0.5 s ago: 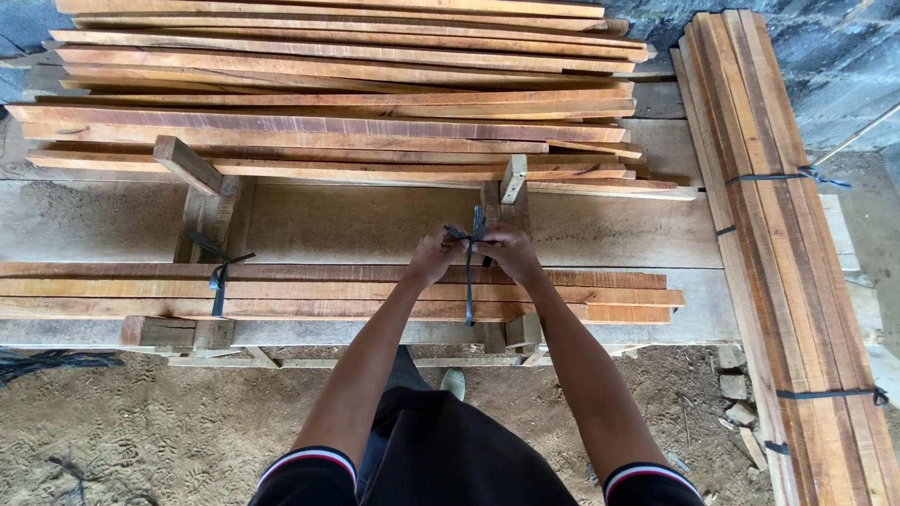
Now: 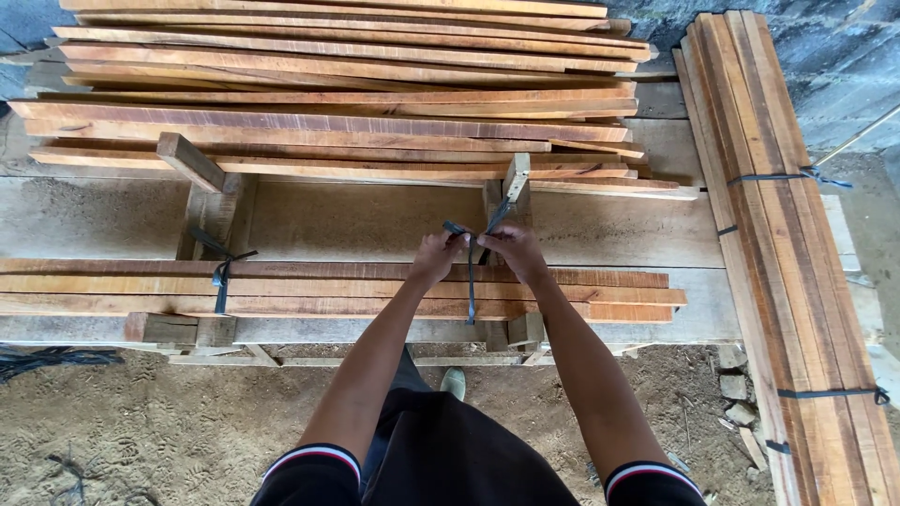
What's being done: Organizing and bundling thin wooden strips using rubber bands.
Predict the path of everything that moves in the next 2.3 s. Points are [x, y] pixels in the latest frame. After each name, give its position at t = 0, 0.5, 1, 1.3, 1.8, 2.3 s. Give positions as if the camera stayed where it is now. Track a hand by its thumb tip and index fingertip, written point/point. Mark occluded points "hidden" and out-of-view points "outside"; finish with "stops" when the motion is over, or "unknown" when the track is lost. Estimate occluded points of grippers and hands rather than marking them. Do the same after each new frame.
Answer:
black rubber band strip: [471, 246] [475, 244] [478, 245] [478, 245] [485, 264] [478, 252]
left hand: [469, 233]/[466, 241] [474, 234]/[465, 249] [477, 241]/[474, 235] [473, 240]/[476, 235] [463, 268]/[445, 272] [472, 235]/[461, 243]
right hand: [481, 238]/[486, 242] [492, 225]/[494, 238] [489, 230]/[489, 230] [489, 234]/[488, 229] [509, 227]/[517, 232] [484, 239]/[481, 241]

